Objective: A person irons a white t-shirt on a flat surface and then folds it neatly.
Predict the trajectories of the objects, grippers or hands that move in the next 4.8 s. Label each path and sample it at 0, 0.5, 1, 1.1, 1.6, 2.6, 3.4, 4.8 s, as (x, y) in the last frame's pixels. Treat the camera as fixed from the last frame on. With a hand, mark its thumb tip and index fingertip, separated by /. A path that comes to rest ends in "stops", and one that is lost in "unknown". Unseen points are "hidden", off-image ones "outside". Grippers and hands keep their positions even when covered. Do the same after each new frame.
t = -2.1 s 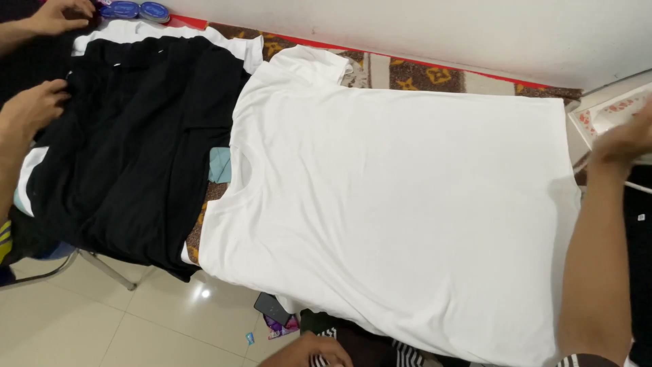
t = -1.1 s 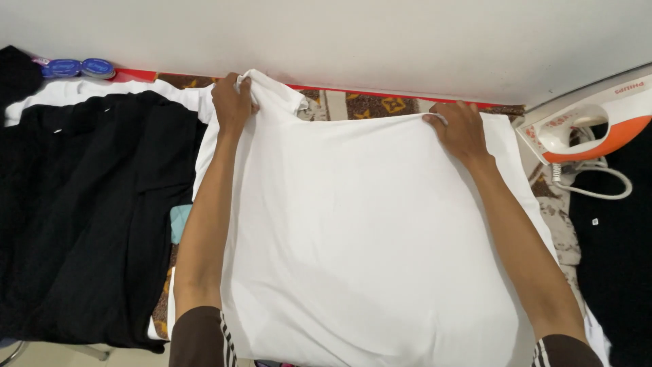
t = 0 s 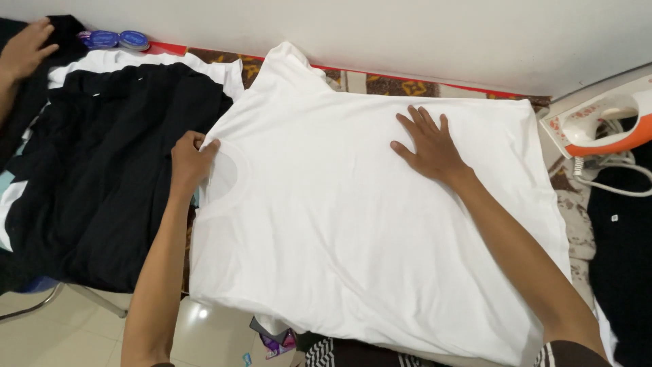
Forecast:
white t-shirt: (372, 216) (372, 211) (379, 217) (386, 217) (382, 219) (380, 212) stops
white and orange iron: (606, 122) (606, 122) (606, 122) (622, 117) (497, 135) (268, 126) (276, 114) (278, 116)
left hand: (217, 144)/(209, 143) (215, 141)/(208, 139) (213, 125)/(208, 144) (216, 131)/(210, 144) (216, 132)/(212, 144) (211, 150)/(204, 135) (208, 143)/(204, 139) (209, 144)/(200, 138)
right hand: (393, 141)/(398, 118) (488, 176)/(499, 155) outside outside (520, 125)/(529, 113) (234, 122)/(253, 105) (247, 105)/(270, 101) (249, 108)/(277, 101)

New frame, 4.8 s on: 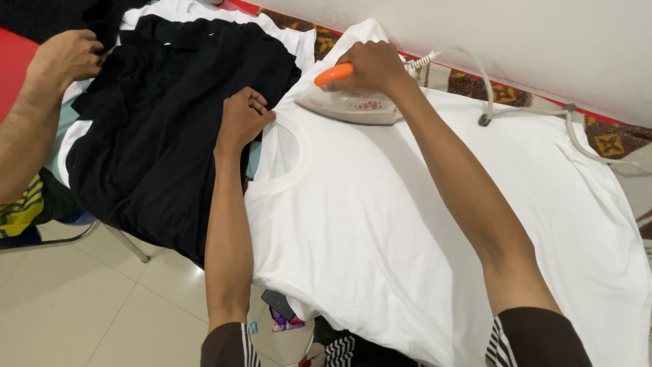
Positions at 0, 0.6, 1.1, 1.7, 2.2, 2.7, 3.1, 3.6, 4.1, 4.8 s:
white t-shirt: (438, 222) (434, 222) (436, 221) (430, 222) (424, 222) (429, 218) (427, 219) (424, 215) (424, 222) (424, 222)
white and orange iron: (351, 98) (399, 106) (407, 207) (376, 217) (308, 215) (283, 215) (305, 207) (367, 243) (392, 292) (493, 147)
left hand: (273, 115)/(266, 107) (273, 113)/(266, 106) (269, 114)/(263, 106) (228, 261)/(224, 257) (232, 279)/(247, 286) (228, 283)/(245, 288) (228, 284)/(244, 286) (233, 280)/(248, 283) (245, 271)/(237, 261) (392, 118)/(380, 95)
right hand: (324, 84)/(355, 81) (373, 79)/(402, 80) (399, 218)/(398, 197) (359, 231)/(363, 210) (285, 219)/(300, 200) (253, 227)/(267, 205) (278, 218)/(294, 195) (348, 248)/(355, 221) (377, 325)/(378, 292) (470, 120)/(494, 110)

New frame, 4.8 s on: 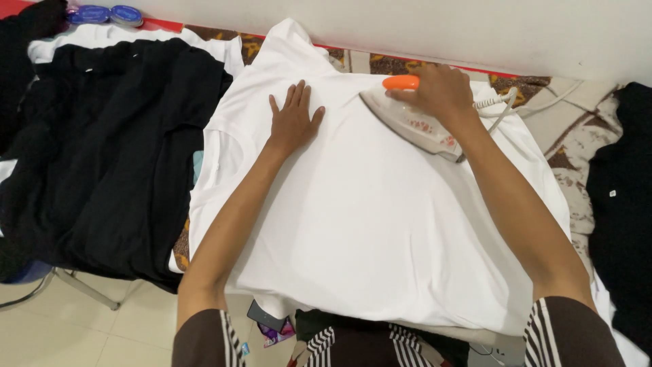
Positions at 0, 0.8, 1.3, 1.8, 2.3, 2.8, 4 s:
white and orange iron: (416, 117) (386, 96) (516, 112) (498, 159) (466, 122) (440, 102) (486, 203)
left hand: (322, 108)/(308, 89) (305, 85)/(308, 69) (307, 86)/(309, 67) (308, 85)/(309, 69) (307, 85)/(309, 67) (314, 88)/(308, 68) (320, 89)/(309, 70)
right hand: (388, 96)/(409, 84) (362, 77)/(384, 76) (501, 79)/(526, 90) (480, 157)/(483, 145) (452, 117)/(463, 113) (424, 90)/(447, 92) (475, 201)/(482, 180)

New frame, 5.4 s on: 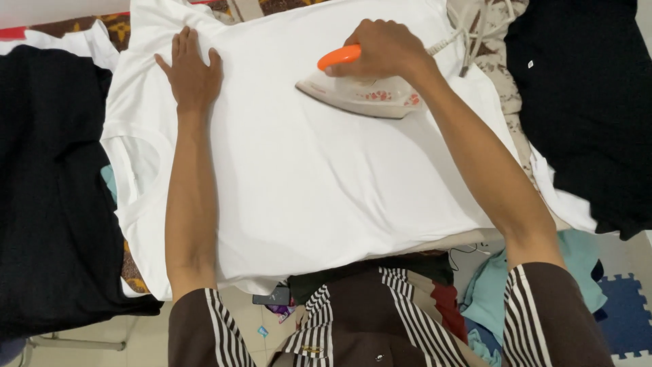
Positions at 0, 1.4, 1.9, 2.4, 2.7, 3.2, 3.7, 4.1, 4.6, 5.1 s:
white and orange iron: (357, 88) (322, 210) (412, 116) (438, 12) outside (366, 41) (404, 21) (443, 66) (452, 75) (455, 154)
right hand: (330, 75)/(371, 56) (304, 235)/(307, 207) (390, 111)/(418, 100) outside outside (334, 27)/(352, 21) outside (429, 69)/(429, 60) (434, 81)/(438, 73) (443, 170)/(443, 150)

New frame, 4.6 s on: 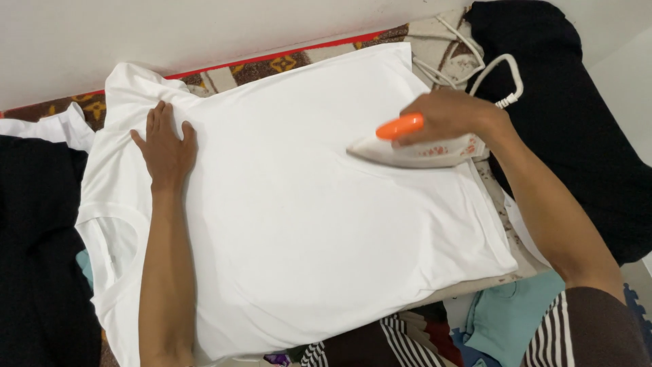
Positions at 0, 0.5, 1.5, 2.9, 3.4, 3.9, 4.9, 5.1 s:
white t-shirt: (285, 202) (285, 202) (285, 202) (285, 202) (285, 202) (285, 202) (302, 208) (298, 207)
white and orange iron: (416, 145) (426, 225) (376, 125) (465, 24) (466, 30) (456, 42) stops
left hand: (185, 123)/(169, 107) (186, 123)/(169, 107) (186, 123)/(169, 107) (186, 125)/(169, 105) (185, 124)/(167, 104) (184, 124)/(166, 107) (135, 67)/(109, 70) (125, 72)/(117, 87)
right hand: (400, 152)/(404, 140) (416, 240)/(416, 216) (351, 115)/(365, 102) (482, 26)/(477, 34) (487, 51)/(506, 38) (319, 124)/(323, 93) (294, 108)/(296, 82) (295, 105)/(296, 83)

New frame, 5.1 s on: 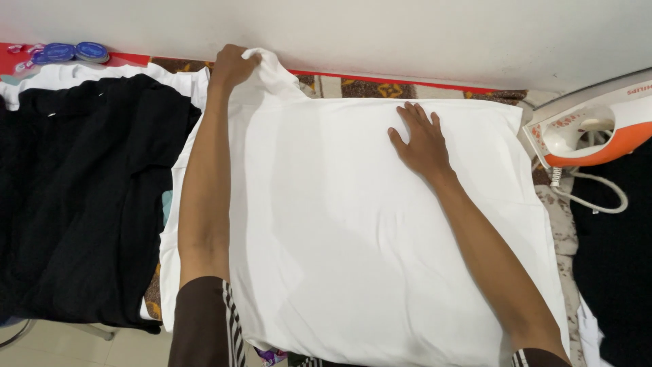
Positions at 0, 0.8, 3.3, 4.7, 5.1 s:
white t-shirt: (362, 224) (373, 233) (356, 227) stops
white and orange iron: (593, 127) (593, 127) (503, 97) (253, 116) (263, 128)
left hand: (258, 55)/(247, 66) (221, 138)/(213, 137) (213, 110)/(203, 110) (175, 97)/(191, 99) (193, 108)/(201, 103)
right hand: (392, 130)/(399, 109) (386, 133)/(395, 113) (470, 81)/(500, 62) (226, 97)/(234, 91) (241, 109)/(247, 106)

